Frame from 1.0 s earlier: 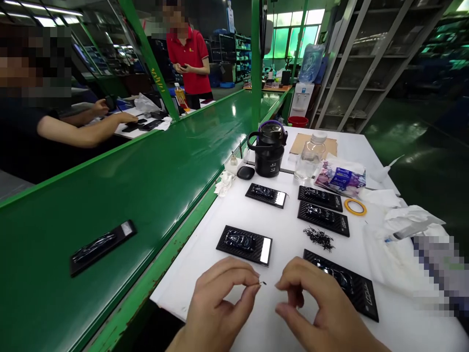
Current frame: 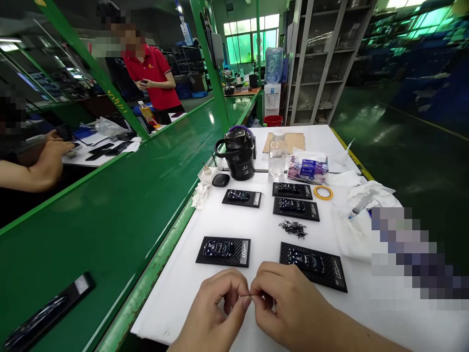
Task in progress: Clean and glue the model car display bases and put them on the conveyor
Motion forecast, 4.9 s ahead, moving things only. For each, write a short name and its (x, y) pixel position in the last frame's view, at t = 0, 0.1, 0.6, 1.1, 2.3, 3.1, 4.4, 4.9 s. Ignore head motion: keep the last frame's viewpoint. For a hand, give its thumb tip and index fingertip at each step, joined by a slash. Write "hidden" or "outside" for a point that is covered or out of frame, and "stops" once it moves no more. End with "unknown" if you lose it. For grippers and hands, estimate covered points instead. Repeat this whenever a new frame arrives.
black model car display base: (224, 251) (224, 251) (224, 251) (224, 260) (221, 261) (218, 265) (209, 284) (161, 273)
tiny black plastic part: (251, 295) (252, 295) (237, 275) hidden hidden hidden hidden hidden
left hand: (249, 294)/(243, 308) (249, 292)/(243, 308) (230, 273)/(227, 285) (219, 262)/(225, 261) (220, 254)/(217, 234) (223, 254)/(217, 229) (214, 252)/(218, 231) (157, 271)/(162, 236)
right hand: (262, 301)/(256, 308) (264, 301)/(257, 309) (253, 285)/(245, 285) (244, 283)/(233, 259) (241, 283)/(226, 260) (242, 285)/(227, 262) (242, 284)/(226, 262) (270, 266)/(258, 259)

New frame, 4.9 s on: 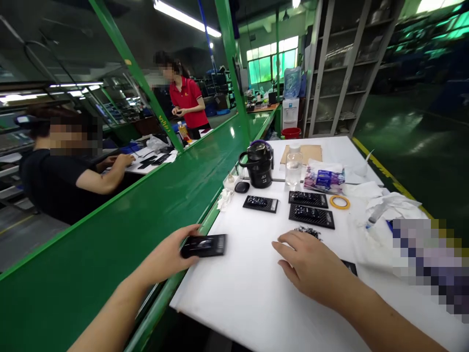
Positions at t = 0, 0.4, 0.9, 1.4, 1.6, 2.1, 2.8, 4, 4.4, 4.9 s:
black model car display base: (204, 245) (167, 257) (93, 280) stops
black model car display base: (260, 203) (260, 203) (259, 202) (248, 235) (248, 235) (248, 235) (248, 235) (248, 235) (248, 235) (258, 240)
tiny black plastic part: hidden hidden hidden hidden hidden (286, 222) (295, 235) (293, 234) (294, 232) hidden
right hand: (284, 259)/(274, 252) (337, 231)/(327, 233) (321, 224)/(321, 231) (320, 221)/(320, 227) (318, 220)/(318, 225) (291, 224)/(285, 227) (294, 237)/(291, 240) (297, 240)/(298, 247) (295, 237)/(297, 246) (274, 259)/(265, 234)

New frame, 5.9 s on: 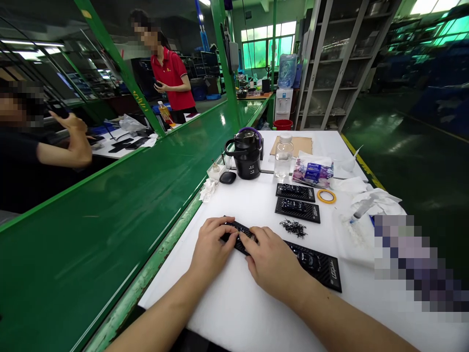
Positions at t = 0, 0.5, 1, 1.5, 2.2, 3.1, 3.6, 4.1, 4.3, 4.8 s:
black model car display base: (241, 237) (239, 236) (238, 236) (236, 236) (236, 239) (231, 244) (199, 238) (92, 252) stops
black model car display base: (314, 265) (314, 265) (314, 265) (314, 265) (314, 265) (314, 265) (314, 265) (294, 260) (262, 258) (263, 258)
left hand: (235, 232)/(238, 235) (232, 230)/(232, 222) (233, 232)/(231, 219) (233, 230)/(231, 217) (237, 230)/(232, 215) (228, 225)/(231, 211) (192, 241)/(199, 212) (152, 202)/(146, 200) (227, 214)/(227, 211) (281, 222)/(279, 226)
right hand: (250, 254)/(240, 234) (250, 255)/(239, 233) (252, 255)/(240, 235) (252, 256)/(240, 237) (253, 256)/(240, 237) (250, 256)/(241, 237) (324, 244)/(320, 240) (316, 279)/(302, 259) (286, 279)/(281, 256) (303, 226)/(302, 229)

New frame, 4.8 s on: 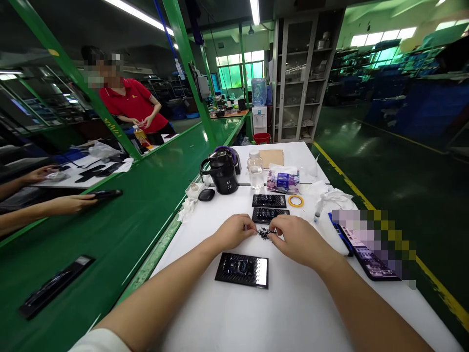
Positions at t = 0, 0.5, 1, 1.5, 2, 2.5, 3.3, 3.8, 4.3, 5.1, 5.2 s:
black model car display base: (242, 270) (243, 269) (204, 235) (213, 215) stops
black model car display base: (269, 200) (269, 200) (269, 200) (268, 198) (253, 189) (190, 260) (212, 226) stops
black model car display base: (270, 215) (270, 215) (270, 215) (270, 215) (270, 215) (267, 214) (268, 215) (210, 256) (205, 245) stops
black model car display base: (105, 195) (105, 195) (105, 195) (105, 195) (105, 195) (105, 195) (105, 195) (80, 261) (86, 236) (280, 242) (274, 235)
glue syringe: (320, 207) (320, 207) (320, 207) (320, 207) (320, 207) (320, 207) hidden hidden (320, 204) (340, 225) (337, 226)
left hand: (257, 232)/(256, 235) (235, 270)/(245, 245) (193, 244)/(199, 223) (247, 204)/(263, 186) (242, 198)/(248, 178) (163, 273)/(174, 243) (194, 241)/(195, 212) (109, 249)/(110, 237) (115, 228)/(106, 225) (276, 262)/(280, 224) (277, 263)/(279, 225)
right hand: (273, 232)/(273, 235) (284, 230)/(277, 229) (288, 237)/(282, 236) (288, 238)/(282, 235) (291, 243)/(285, 240) (282, 222)/(275, 204) (273, 223)/(279, 203) (213, 265)/(213, 250) (303, 209)/(312, 198) (375, 206)/(341, 246) (363, 207)/(338, 247)

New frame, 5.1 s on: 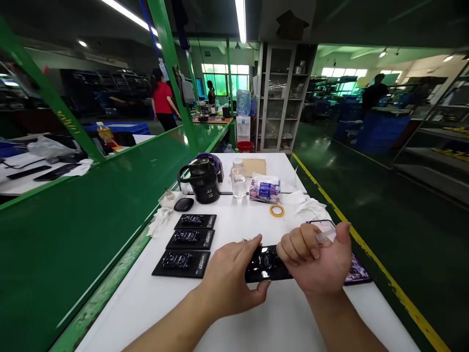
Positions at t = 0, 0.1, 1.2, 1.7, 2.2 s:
black model car display base: (268, 263) (266, 263) (265, 266) (243, 240) (207, 205)
glue syringe: (320, 238) (317, 238) (310, 245) (317, 215) (293, 224)
left hand: (258, 278)/(263, 237) (259, 279)/(263, 238) (258, 281)/(260, 239) (235, 248)/(235, 219) (203, 210)/(208, 195)
right hand: (347, 219)/(320, 258) (337, 220)/(318, 259) (323, 227)/(311, 263) (320, 211)/(306, 223) (288, 207)/(285, 215)

